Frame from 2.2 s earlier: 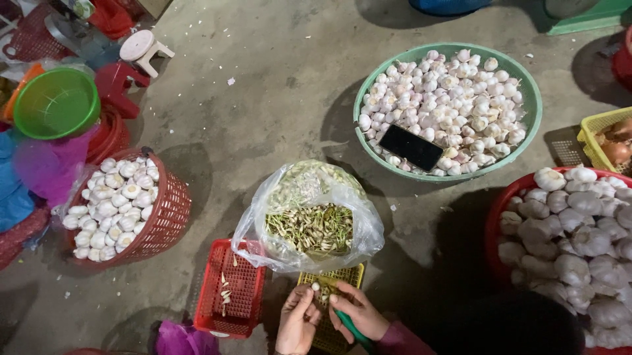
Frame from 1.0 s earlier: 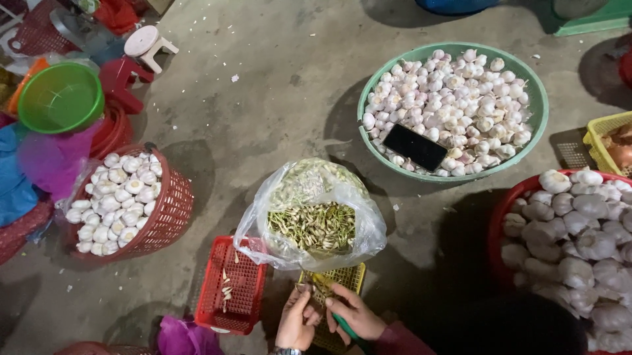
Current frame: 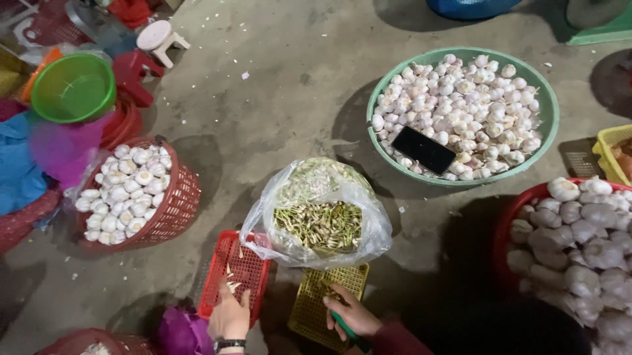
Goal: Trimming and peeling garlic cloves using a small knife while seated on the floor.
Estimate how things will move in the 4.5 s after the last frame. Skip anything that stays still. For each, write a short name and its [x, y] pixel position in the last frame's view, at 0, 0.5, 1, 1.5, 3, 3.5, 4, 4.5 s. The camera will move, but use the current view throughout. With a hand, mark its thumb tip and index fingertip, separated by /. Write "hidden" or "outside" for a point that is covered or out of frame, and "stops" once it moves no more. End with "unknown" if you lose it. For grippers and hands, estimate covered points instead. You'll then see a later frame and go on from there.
left hand: [245, 291]/[219, 278] [297, 282]/[300, 275] [301, 291]/[306, 284] [303, 292]/[309, 287] [308, 293]/[316, 286] [300, 289]/[308, 297] [300, 292]/[305, 298] [304, 294]/[304, 296]

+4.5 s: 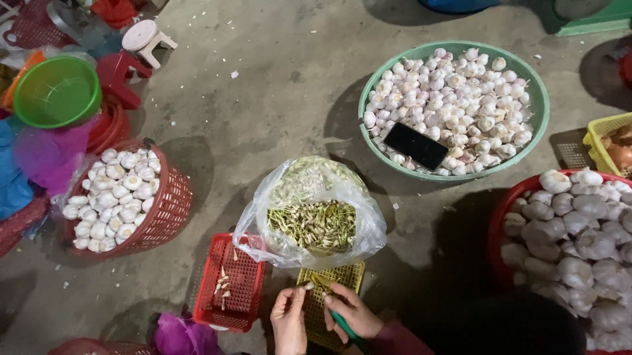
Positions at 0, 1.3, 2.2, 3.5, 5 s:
small green-handled knife: [332, 310] [325, 312] [332, 298] [308, 313] [310, 314]
sprouted garlic clove: hidden hidden hidden [298, 286] [298, 310]
left hand: [299, 293]/[300, 296] [300, 309]/[293, 293] [294, 234]/[293, 229] [289, 298]/[288, 286] [296, 314]/[290, 309]
right hand: [330, 300]/[323, 284] [320, 304]/[321, 289] [329, 289]/[329, 275] [310, 313]/[306, 281] [315, 334]/[312, 301]

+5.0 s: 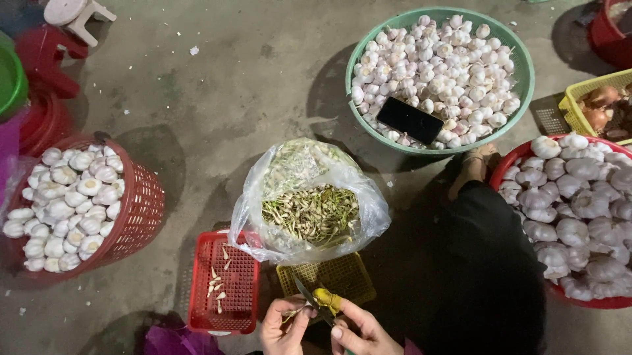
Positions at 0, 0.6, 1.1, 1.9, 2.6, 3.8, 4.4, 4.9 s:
small green-handled knife: [325, 314] [328, 312] [329, 315] [337, 321] [333, 316] [330, 301] [331, 293] [337, 299]
left hand: [307, 315]/[299, 311] [309, 313]/[307, 308] [301, 305]/[306, 306] [306, 305]/[312, 301] [303, 300]/[308, 293] [282, 223]/[279, 218] [296, 213]/[286, 209] [291, 260]/[291, 245]
right hand: [335, 335]/[323, 299] [334, 325]/[324, 298] [334, 323]/[321, 297] [340, 318]/[326, 291] [334, 319]/[327, 286] [331, 309]/[326, 281] [334, 304]/[330, 277] [339, 301]/[341, 275]

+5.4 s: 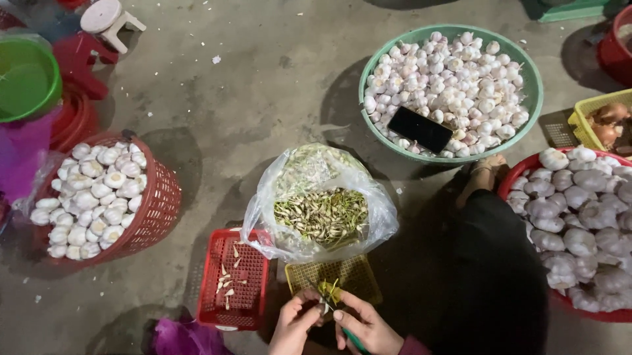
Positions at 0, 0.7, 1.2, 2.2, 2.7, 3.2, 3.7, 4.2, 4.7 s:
small green-handled knife: [337, 318] [343, 306] [333, 324] [336, 324] [344, 313] [333, 324] [341, 318] [330, 328] [338, 324]
sprouted garlic clove: [323, 303] [315, 289] [311, 304] [314, 306] [304, 294] [306, 307] [234, 302] [241, 284] [241, 284]
sprouted garlic clove: hidden hidden hidden hidden hidden hidden hidden [301, 304] [313, 298]
left hand: [319, 310]/[320, 299] [311, 295]/[312, 288] [312, 310]/[306, 298] [311, 314]/[312, 305] [305, 302]/[304, 290] [311, 312]/[310, 304] [241, 311]/[222, 300] [281, 298]/[290, 268] [309, 303]/[309, 297]
right hand: [339, 316]/[327, 294] [346, 303]/[340, 277] [337, 324]/[325, 297] [338, 322]/[322, 302] [342, 309]/[335, 283] [333, 320]/[320, 306] [338, 307]/[339, 292] [328, 323]/[316, 304] [338, 322]/[328, 292]

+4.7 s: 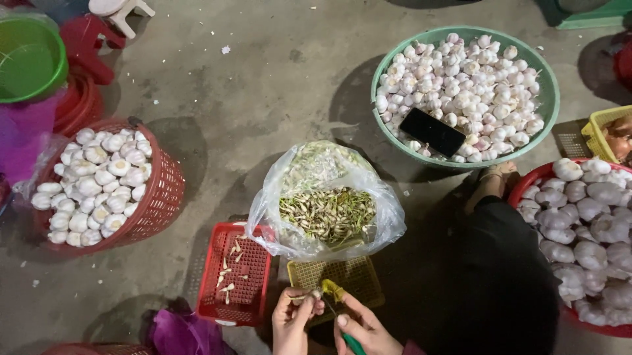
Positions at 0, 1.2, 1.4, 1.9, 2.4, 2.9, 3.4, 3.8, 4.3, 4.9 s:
small green-handled knife: [339, 322] [338, 323] [338, 323] [340, 318] [329, 315] [347, 310] [346, 311] [329, 313] [338, 305] [348, 297]
left hand: [310, 300]/[310, 294] [312, 304]/[313, 301] [313, 303]/[312, 303] [308, 296]/[316, 285] [312, 305]/[307, 297] [313, 301]/[308, 295] [310, 295]/[310, 288] [311, 309]/[309, 294] [267, 260]/[264, 250] [306, 229]/[297, 216]
right hand: [339, 320]/[330, 290] [339, 319]/[327, 294] [339, 318]/[327, 295] [339, 315]/[335, 281] [334, 323]/[332, 283] [347, 306]/[339, 283] [345, 303]/[336, 281] [332, 318]/[324, 292] [338, 306]/[340, 289] [346, 298]/[342, 276]

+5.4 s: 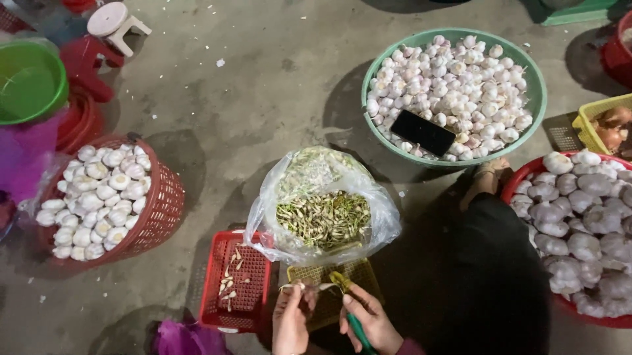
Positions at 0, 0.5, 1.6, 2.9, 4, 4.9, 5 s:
small green-handled knife: [347, 309] [337, 321] [340, 317] [345, 310] [333, 312] [327, 331] [317, 335]
sprouted garlic clove: [321, 287] [319, 296] [321, 297] [320, 291] [316, 308] [254, 273] [254, 273]
left hand: [295, 289]/[305, 286] [310, 300]/[307, 298] [314, 302]/[316, 300] [315, 303]/[314, 290] [313, 317]/[314, 310] [297, 302]/[288, 276] [295, 304]/[298, 282]
right hand: [349, 299]/[340, 283] [335, 318]/[325, 289] [340, 314]/[328, 292] [343, 305]/[333, 282] [334, 310]/[329, 290] [329, 333]/[323, 295] [325, 347]/[317, 305]

